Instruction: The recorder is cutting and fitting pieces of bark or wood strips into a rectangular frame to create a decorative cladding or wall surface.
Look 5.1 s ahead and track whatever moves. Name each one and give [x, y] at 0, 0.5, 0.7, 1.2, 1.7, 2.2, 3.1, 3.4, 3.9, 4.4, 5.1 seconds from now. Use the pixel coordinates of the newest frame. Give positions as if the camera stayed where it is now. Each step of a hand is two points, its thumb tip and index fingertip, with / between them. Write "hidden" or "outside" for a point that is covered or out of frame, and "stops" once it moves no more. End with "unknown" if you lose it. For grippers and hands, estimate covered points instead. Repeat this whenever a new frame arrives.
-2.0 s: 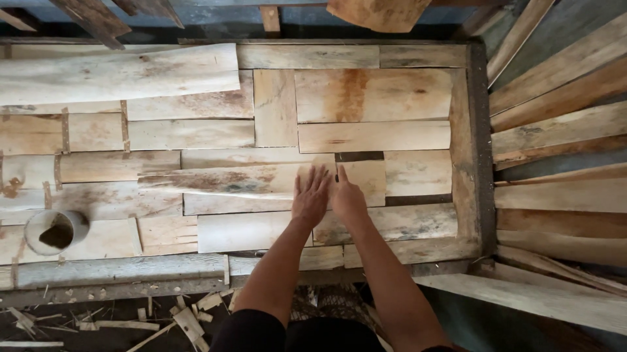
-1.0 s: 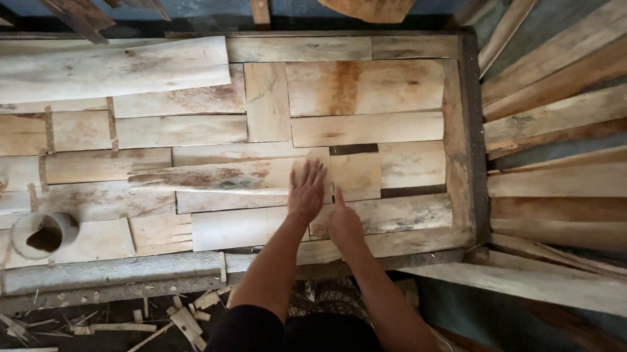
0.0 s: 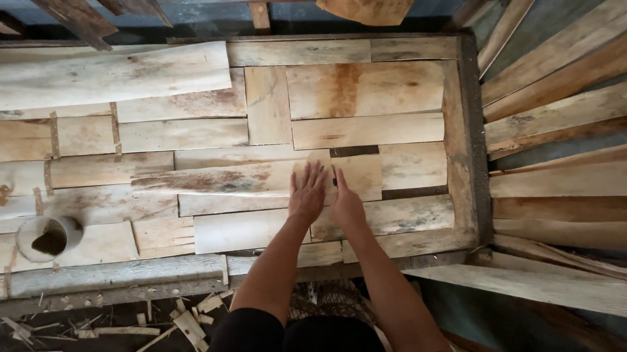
red utility knife: [335, 179] [332, 187] [333, 191] [334, 206] [339, 211] [382, 180] [433, 198] [433, 200] [387, 210] [382, 215] [393, 177]
long tapered stained veneer strip: [244, 179] [244, 179] [244, 179] [244, 179] [244, 179] [244, 179] [243, 185] [227, 187] [221, 191] stops
small rectangular veneer piece: [357, 178] [357, 178] [357, 178] [357, 178] [357, 178] [357, 178] [403, 179] [400, 181] [349, 206] [345, 207] [364, 179]
left hand: [321, 190]/[324, 168] [322, 188]/[324, 168] [321, 190]/[324, 169] [320, 189]/[323, 168] [321, 190]/[322, 169] [322, 191]/[323, 172] [329, 198]/[338, 177] [323, 197]/[318, 185] [332, 207]/[330, 201] [323, 212]/[321, 209] [332, 192]/[332, 178]
right hand: [336, 192]/[341, 167] [332, 204]/[339, 177] [333, 208]/[339, 181] [332, 223]/[341, 197] [338, 228]/[344, 200] [376, 186]/[381, 183] [421, 195]/[425, 197] [418, 199]/[424, 197] [380, 217]/[382, 214] [373, 222]/[377, 217] [388, 186]/[392, 179]

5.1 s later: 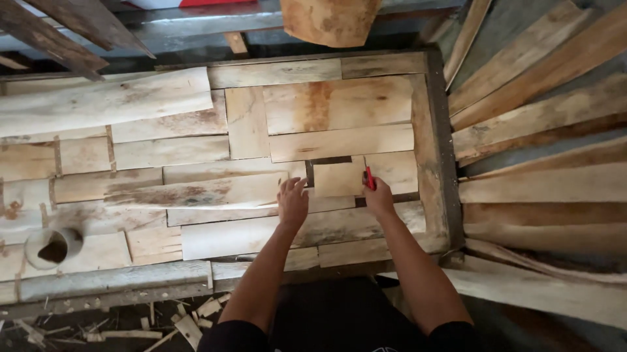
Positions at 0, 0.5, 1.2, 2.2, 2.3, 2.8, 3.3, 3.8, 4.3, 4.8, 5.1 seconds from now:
red utility knife: [368, 177] [360, 174] [364, 172] [364, 171] [364, 171] [364, 174] [334, 190] [286, 188] [281, 168] [291, 173] [296, 180]
long tapered stained veneer strip: [204, 193] [204, 193] [204, 193] [204, 193] [204, 193] [204, 193] [204, 193] [204, 193] [186, 194] [163, 192] [206, 162]
small rectangular veneer piece: [339, 180] [332, 178] [332, 176] [332, 176] [332, 176] [332, 178] [312, 205] [267, 201] [264, 183] [268, 187] [273, 193]
left hand: [306, 193]/[306, 179] [313, 197]/[307, 179] [303, 193]/[308, 179] [305, 192]/[309, 177] [307, 192]/[309, 176] [314, 183]/[306, 173] [299, 184]/[302, 179] [259, 201]/[252, 187] [222, 203]/[201, 211] [218, 205]/[210, 204] [211, 193]/[201, 183]
right hand: [363, 186]/[368, 179] [356, 181]/[359, 174] [359, 178]/[362, 174] [357, 178]/[361, 175] [356, 179]/[361, 174] [357, 183]/[357, 180] [327, 199]/[329, 196] [279, 198]/[285, 194] [277, 172]/[281, 167] [283, 179]/[287, 175] [287, 188]/[290, 185]

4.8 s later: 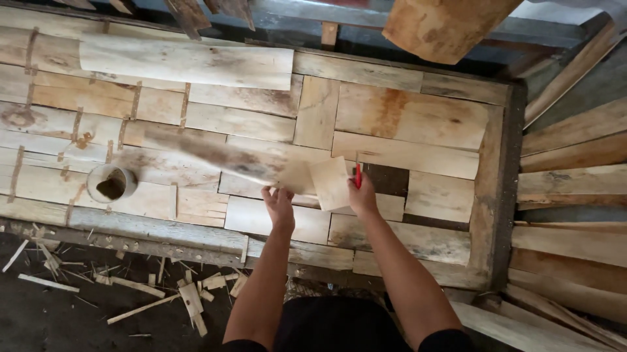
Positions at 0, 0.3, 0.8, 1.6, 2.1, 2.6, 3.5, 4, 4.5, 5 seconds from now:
red utility knife: [358, 175] [360, 183] [329, 182] [330, 192] [330, 193] [327, 193] [312, 183] stops
long tapered stained veneer strip: [235, 160] [283, 143] [282, 132] stops
small rectangular veneer piece: [331, 183] [334, 190] [302, 194] [300, 193] stops
left hand: [283, 187]/[274, 184] [279, 174]/[272, 162] [281, 183]/[274, 174] [304, 199]/[309, 183] [300, 197]/[298, 177] stops
right hand: [349, 179]/[353, 176] [350, 189]/[353, 186] [319, 189]/[321, 186] [323, 200]/[323, 199] [321, 200]/[322, 201] [324, 199]/[326, 190] [312, 199]/[319, 174] [309, 199]/[318, 172] stops

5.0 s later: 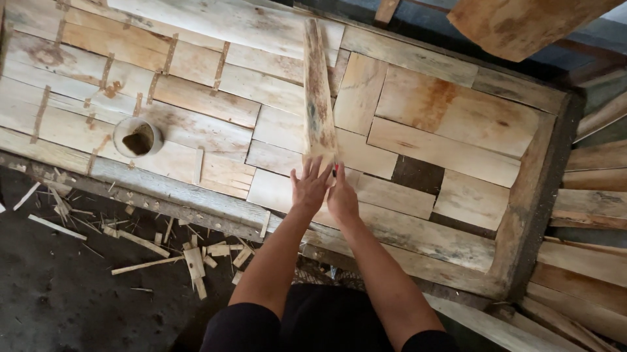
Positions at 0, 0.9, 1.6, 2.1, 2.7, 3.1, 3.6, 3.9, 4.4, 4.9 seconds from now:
red utility knife: [335, 171] [337, 179] [337, 188] [338, 195] [338, 201] [339, 207] [342, 219] [358, 206] [354, 173] [360, 211]
small rectangular veneer piece: [318, 176] [318, 176] [318, 176] [318, 176] [318, 176] [318, 176] [318, 176] [326, 178] [321, 178] [331, 159]
left hand: [329, 186]/[330, 162] [330, 183]/[331, 162] [330, 184]/[331, 163] [329, 184]/[331, 163] [327, 186]/[331, 163] [328, 185]/[331, 163] [329, 185]/[333, 163] [333, 185]/[322, 161] [310, 172]/[301, 161] [314, 166]/[312, 162]
right hand: [333, 186]/[343, 161] [335, 196]/[345, 169] [335, 206]/[346, 178] [336, 213]/[347, 187] [336, 219]/[348, 192] [337, 225]/[348, 200] [339, 238]/[351, 213] [350, 213]/[359, 204] [348, 184]/[355, 176] [356, 229]/[359, 225]

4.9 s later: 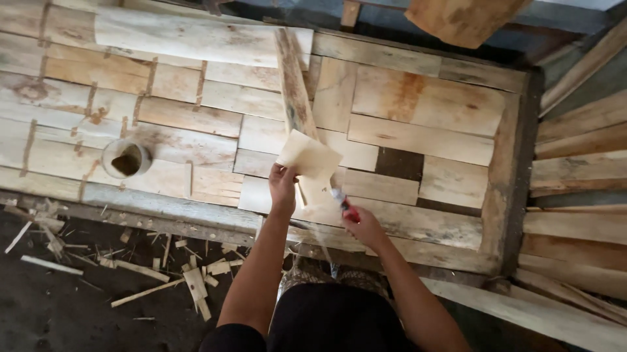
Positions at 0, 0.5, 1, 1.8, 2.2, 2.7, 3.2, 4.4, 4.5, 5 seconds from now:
red utility knife: [344, 203] [417, 190] [440, 186] [435, 176] [432, 173] [433, 172] [435, 173] [416, 173] stops
small rectangular veneer piece: [309, 157] [379, 182] [406, 179] [400, 175] stops
left hand: [293, 166]/[291, 163] [365, 191]/[360, 185] [381, 187]/[380, 171] [381, 190]/[378, 169] [382, 187]/[379, 167] stops
right hand: [342, 221]/[344, 217] [400, 196]/[403, 194] [427, 192]/[428, 190] [427, 179]/[429, 183] [425, 177]/[427, 178] [424, 179]/[426, 178] [426, 179]/[426, 177] [421, 181]/[421, 167] stops

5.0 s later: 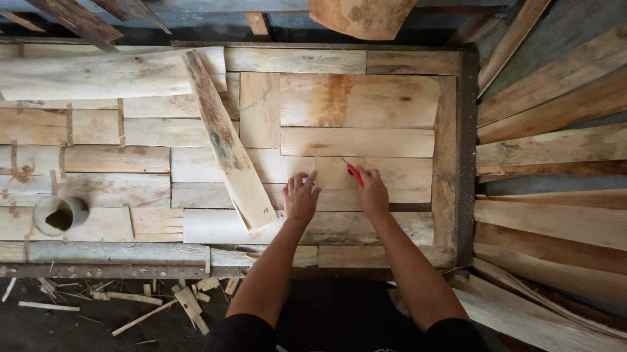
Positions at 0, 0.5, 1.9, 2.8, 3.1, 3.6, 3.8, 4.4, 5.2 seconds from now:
red utility knife: [354, 172] [353, 173] [363, 178] [333, 187] stops
right hand: [360, 182]/[359, 165] [359, 181]/[357, 166] [364, 183]/[363, 171] [343, 193]/[337, 184] [343, 193]/[337, 184] [342, 193]/[335, 184] [342, 193]/[334, 183] stops

